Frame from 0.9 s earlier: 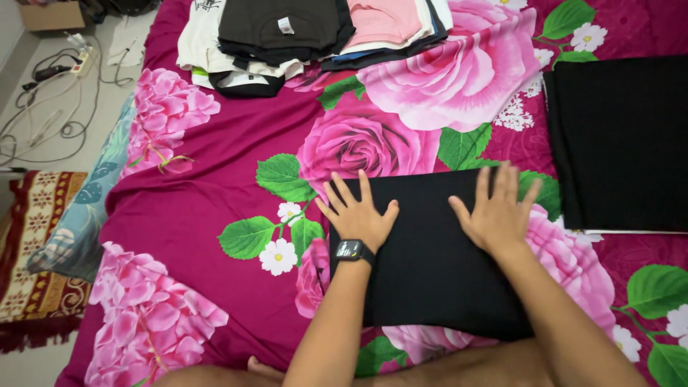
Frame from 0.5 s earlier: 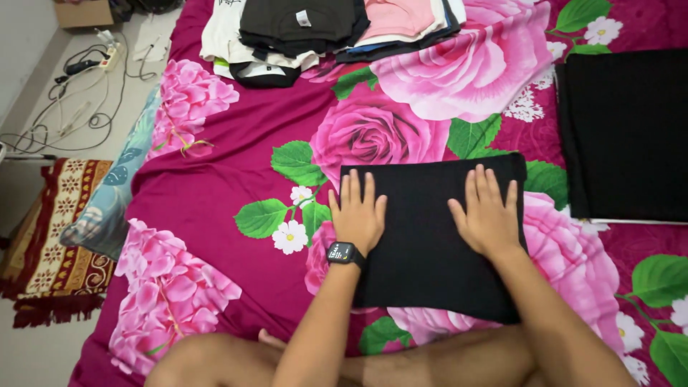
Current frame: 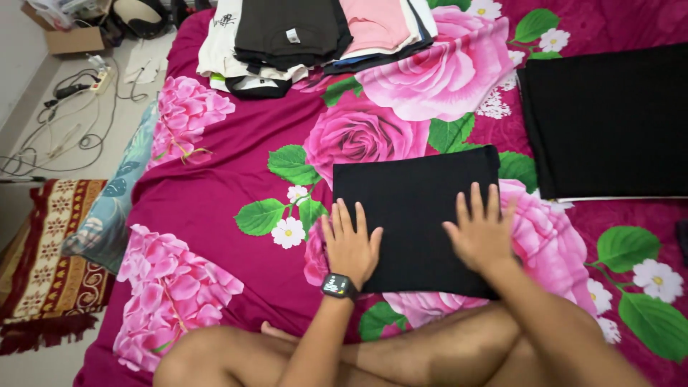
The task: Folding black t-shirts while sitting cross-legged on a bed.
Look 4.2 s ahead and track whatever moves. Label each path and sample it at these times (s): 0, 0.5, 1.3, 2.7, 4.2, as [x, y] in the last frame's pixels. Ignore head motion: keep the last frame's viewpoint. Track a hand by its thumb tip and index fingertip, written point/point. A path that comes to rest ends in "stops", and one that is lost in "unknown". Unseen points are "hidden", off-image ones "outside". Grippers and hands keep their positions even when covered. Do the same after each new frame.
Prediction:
left hand: [383, 232]/[366, 204] [387, 261]/[376, 228] [344, 290]/[350, 278] [394, 293]/[387, 292] [384, 289]/[371, 286]
right hand: [437, 232]/[447, 199] [435, 270]/[441, 229] [454, 283]/[454, 252] [435, 277]/[440, 275] [433, 294]/[440, 287]

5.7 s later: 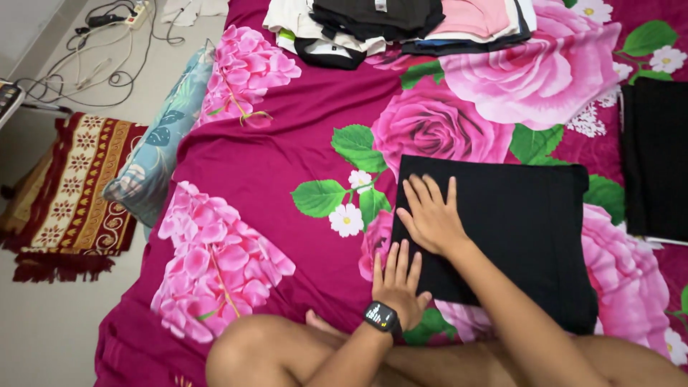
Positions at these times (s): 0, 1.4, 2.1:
folded black t-shirt: [495, 239] [490, 230] [537, 249]
left hand: [431, 294]/[417, 252] [413, 282]/[420, 263] [462, 263]/[450, 227]
right hand: [399, 215]/[404, 184] [503, 284]/[528, 288] [469, 263]/[471, 246]

